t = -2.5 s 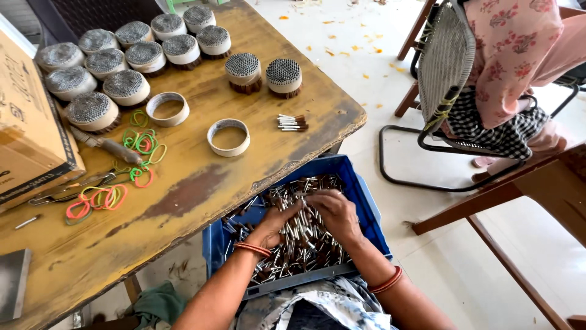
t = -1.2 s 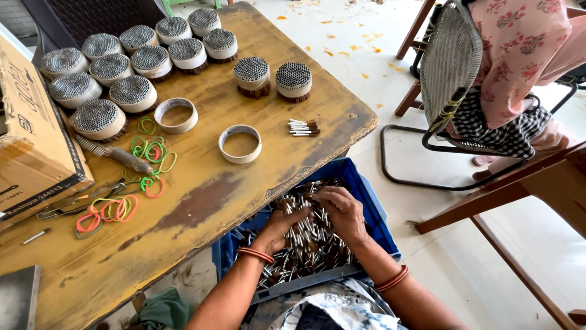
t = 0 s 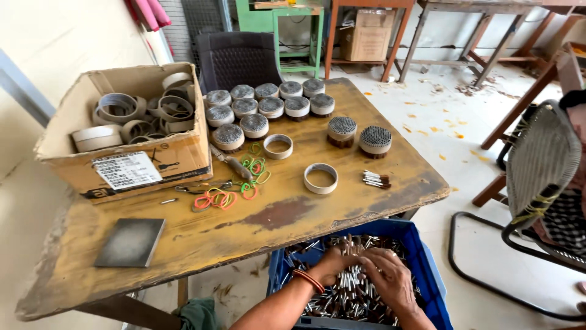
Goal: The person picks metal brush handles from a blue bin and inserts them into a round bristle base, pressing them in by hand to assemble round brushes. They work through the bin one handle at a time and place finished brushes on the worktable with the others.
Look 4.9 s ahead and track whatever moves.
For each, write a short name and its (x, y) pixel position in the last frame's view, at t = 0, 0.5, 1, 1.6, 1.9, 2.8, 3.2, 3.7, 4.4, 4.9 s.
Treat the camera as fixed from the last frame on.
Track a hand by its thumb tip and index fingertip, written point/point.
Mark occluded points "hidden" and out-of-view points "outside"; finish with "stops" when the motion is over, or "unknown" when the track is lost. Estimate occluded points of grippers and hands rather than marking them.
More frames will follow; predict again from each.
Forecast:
bundle of metal-ferruled brown brush tips: (352, 258) (359, 263) (352, 261) (357, 251) (356, 262) (362, 267) (359, 255) (362, 256) (365, 258) (358, 253)
left hand: (364, 259)/(363, 253) (366, 278)/(370, 258) (357, 243)/(364, 250) (364, 240)/(366, 243) (354, 240)/(366, 251) (375, 272)/(375, 262) (373, 248)/(375, 249) (373, 268)/(371, 256) (378, 264)/(383, 254) (369, 249)/(371, 246)
right hand: (362, 262)/(360, 252) (362, 265)/(363, 246) (370, 260)/(368, 250) (361, 277)/(351, 264) (375, 277)/(369, 265) (373, 264)/(369, 253) (369, 266)/(366, 255) (367, 264)/(363, 253) (361, 273)/(375, 231) (362, 276)/(369, 233)

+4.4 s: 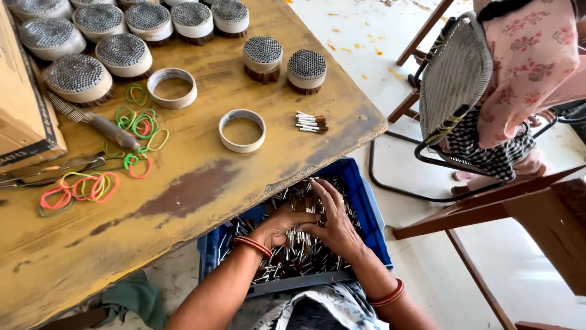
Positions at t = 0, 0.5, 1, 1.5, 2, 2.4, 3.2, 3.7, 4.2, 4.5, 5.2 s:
bundle of metal-ferruled brown brush tips: (302, 211) (295, 206) (298, 206) (306, 206) (301, 199) (297, 209) (301, 199) (304, 201) (300, 209) (300, 201) (299, 213)
left hand: (317, 215)/(321, 200) (306, 198)/(308, 193) (300, 190)/(306, 191) (319, 219)/(323, 202) (316, 210)/(316, 196) (312, 211)/(309, 195) (314, 205)/(310, 191) (314, 212)/(313, 190) (316, 224)/(320, 204) (311, 206)/(311, 193) (316, 228)/(322, 210)
right hand: (300, 230)/(313, 183) (302, 234)/(306, 186) (316, 219)/(313, 208) (301, 229)/(310, 184) (316, 209)/(317, 192) (301, 230)/(304, 189) (320, 210)/(321, 201) (301, 226)/(314, 183) (301, 235)/(301, 189) (314, 215)/(310, 206) (295, 236)/(294, 192)

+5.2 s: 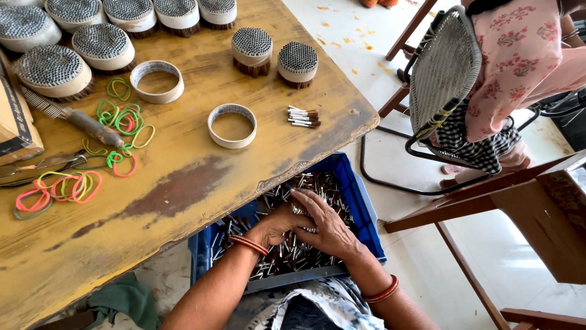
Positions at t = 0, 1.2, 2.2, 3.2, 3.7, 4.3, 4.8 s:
bundle of metal-ferruled brown brush tips: (297, 211) (310, 203) (313, 208) (308, 200) (296, 205) (304, 203) (296, 204)
left hand: (314, 225)/(319, 208) (320, 218)/(311, 168) (322, 226)/(320, 176) (319, 206)/(320, 191) (301, 189)/(302, 186) (320, 209)/(317, 200) (305, 193)/(300, 183)
right hand: (292, 233)/(292, 189) (316, 203)/(313, 196) (321, 195)/(316, 194) (314, 213)/(328, 176) (310, 227)/(299, 208) (322, 200)/(320, 197) (314, 215)/(312, 204)

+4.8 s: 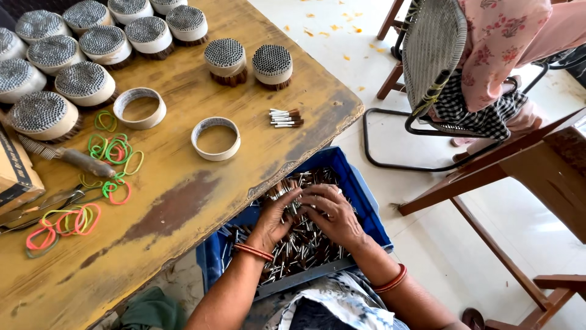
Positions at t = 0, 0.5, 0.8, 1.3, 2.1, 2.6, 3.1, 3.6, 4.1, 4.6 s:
bundle of metal-ferruled brown brush tips: (290, 204) (300, 201) (297, 206) (300, 207) (308, 202) (306, 206) (291, 198) (290, 202) (298, 216) (302, 209)
left hand: (299, 191)/(294, 182) (310, 203)/(309, 193) (314, 214)/(315, 195) (311, 217)/(314, 201) (314, 213)/(305, 180) (314, 212)/(314, 193) (304, 199)/(302, 189) (303, 198)/(302, 192) (316, 222)/(316, 204) (313, 216)/(315, 198)
right hand: (308, 213)/(304, 202) (318, 197)/(316, 194) (296, 231)/(296, 183) (296, 236)/(294, 189) (309, 207)/(306, 195) (307, 211)/(304, 200) (322, 192)/(320, 188) (324, 196)/(324, 187) (301, 239)/(293, 193) (299, 232)/(299, 185)

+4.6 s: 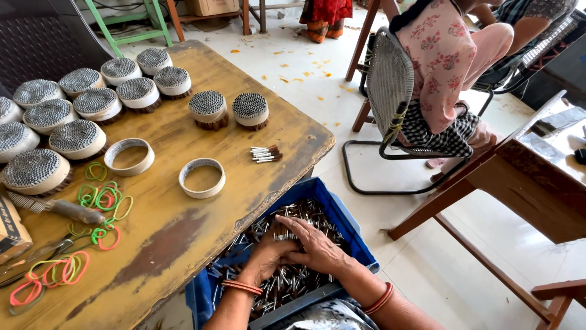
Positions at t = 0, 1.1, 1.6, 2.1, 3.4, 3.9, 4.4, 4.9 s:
bundle of metal-ferruled brown brush tips: (285, 238) (295, 233) (296, 236) (281, 229) (284, 232) (298, 237) (298, 238) (301, 242)
left hand: (297, 245)/(297, 227) (305, 252)/(285, 201) (307, 252)/(290, 202) (290, 226)/(288, 218) (298, 236)/(299, 222) (305, 249)/(294, 205) (306, 250)/(291, 202) (312, 257)/(301, 206)
right hand: (283, 261)/(278, 216) (291, 227)/(288, 222) (294, 225)/(290, 221) (299, 228)/(297, 220) (299, 221)/(294, 219) (293, 227)/(294, 222) (297, 226)/(295, 221) (298, 227)/(298, 227)

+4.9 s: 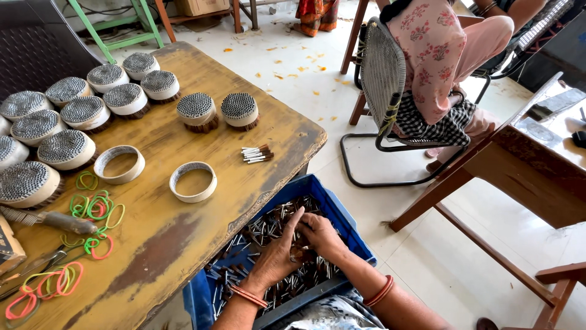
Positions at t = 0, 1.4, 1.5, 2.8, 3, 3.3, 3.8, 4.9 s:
bundle of metal-ferruled brown brush tips: (298, 241) (293, 240) (288, 238) (282, 240) (282, 239) (281, 234) (282, 242) (284, 231)
left hand: (309, 256)/(295, 205) (305, 249)/(306, 233) (304, 242)/(303, 229) (296, 245)/(293, 228) (291, 241)/(286, 226) (284, 237)/(277, 216) (298, 248)/(297, 229) (291, 240)/(284, 223)
right hand: (294, 226)/(294, 226) (292, 225)/(288, 223) (303, 214)/(295, 217) (282, 266)/(269, 222) (282, 248)/(277, 224) (280, 253)/(276, 241) (282, 265)/(270, 226) (283, 244)/(282, 216)

